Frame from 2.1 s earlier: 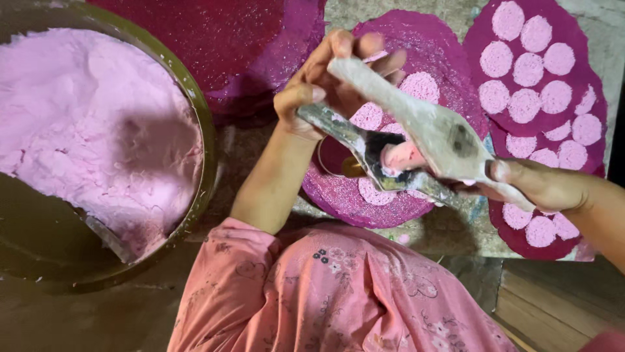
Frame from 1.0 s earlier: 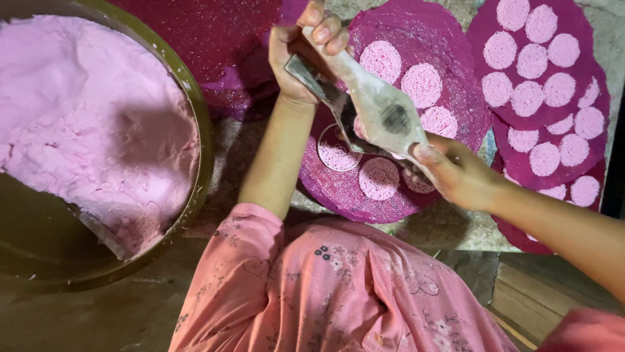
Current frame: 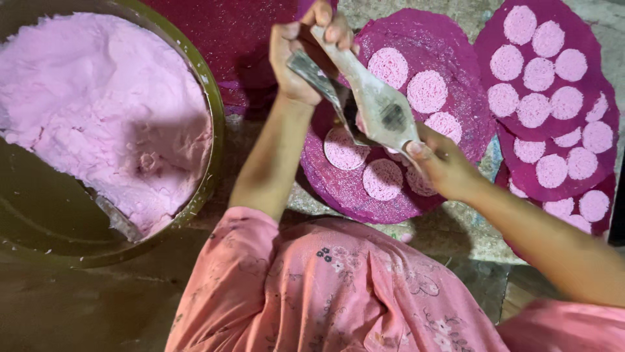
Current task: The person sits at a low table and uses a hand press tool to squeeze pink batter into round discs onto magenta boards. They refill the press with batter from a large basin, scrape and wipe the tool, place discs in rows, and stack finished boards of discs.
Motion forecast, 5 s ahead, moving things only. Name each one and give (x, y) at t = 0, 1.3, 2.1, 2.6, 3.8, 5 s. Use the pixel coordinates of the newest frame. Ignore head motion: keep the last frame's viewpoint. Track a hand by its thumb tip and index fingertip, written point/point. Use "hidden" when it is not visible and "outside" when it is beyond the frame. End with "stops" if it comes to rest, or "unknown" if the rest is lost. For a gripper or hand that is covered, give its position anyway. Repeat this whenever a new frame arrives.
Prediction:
hand press with brass nozzle: (373, 113) (519, 170) (512, 169) (506, 149) (210, 45) (210, 45)
white ring mold: (347, 147) (347, 147) (349, 144) (286, 93) hidden hidden
magenta mesh sheet with eight pink discs: (400, 115) (400, 115) (400, 115) (400, 115) (400, 115) (393, 127)
left hand: (295, 30)/(319, 29) (340, 130)/(340, 128) (347, 167)/(336, 103) (300, 120)/(264, 60) (310, 134)/(302, 100) (312, 132)/(319, 100)
right hand: (410, 143)/(396, 136) (514, 234)/(494, 186) (507, 232)/(490, 182) (496, 207)/(469, 176) (461, 111)/(470, 104) (463, 109)/(469, 105)

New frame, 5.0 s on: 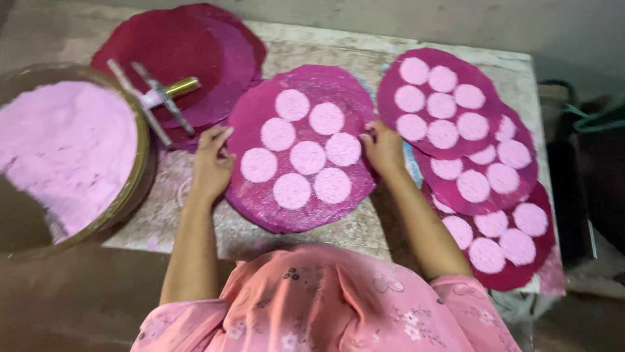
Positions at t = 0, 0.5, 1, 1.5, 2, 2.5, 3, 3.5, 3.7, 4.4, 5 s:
hand press with brass nozzle: (151, 99) (151, 99) (151, 99) (151, 99) (151, 99) (207, 47) (444, 149) (340, 165) (282, 177) (279, 135) (269, 130)
white ring mold: hidden hidden (195, 195) (195, 195) (195, 195) (234, 187) (261, 152) stops
magenta mesh sheet with eight pink discs: (301, 149) (320, 142) (434, 211) stops
left hand: (231, 156)/(231, 129) (259, 140)/(265, 104) (386, 171)/(409, 153) (261, 157)/(263, 137) (191, 203)/(177, 194) (225, 187)/(220, 181) (249, 131)/(241, 128) (221, 110)/(260, 95) (181, 98)/(243, 85) (205, 91)/(220, 102) (191, 76)/(210, 92)
right hand: (364, 132)/(369, 128) (393, 133)/(395, 134) (508, 228)/(511, 229) (428, 187)/(433, 180) (164, 141)/(186, 93) (207, 98)/(225, 84) (401, 203)/(425, 176) (354, 211)/(346, 202) (332, 195)/(318, 217) (299, 140)/(323, 169) (287, 138)/(304, 159)

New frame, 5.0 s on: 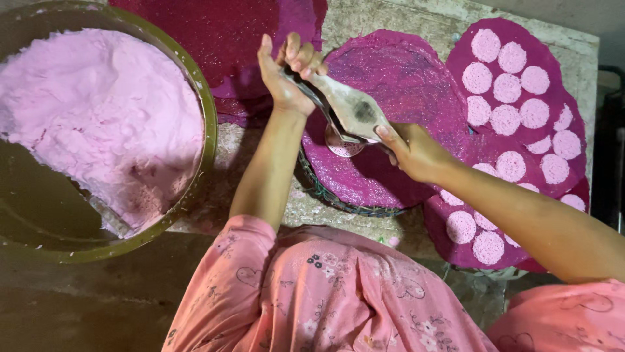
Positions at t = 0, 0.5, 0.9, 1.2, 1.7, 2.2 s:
hand press with brass nozzle: (353, 112) (364, 107) (378, 99) (450, 103) (487, 137) (307, 270)
white ring mold: (344, 137) (344, 137) (344, 137) (347, 135) (364, 95) (332, 111)
left hand: (266, 38)/(289, 60) (280, 33)/(301, 54) (312, 68)/(326, 70) (345, 162)/(341, 100) (387, 130)/(397, 54) (292, 278)/(317, 240)
right hand: (382, 127)/(383, 146) (392, 118)/(398, 139) (410, 130)/(394, 134) (470, 152)/(429, 151) (489, 181)/(441, 188) (354, 274)/(347, 219)

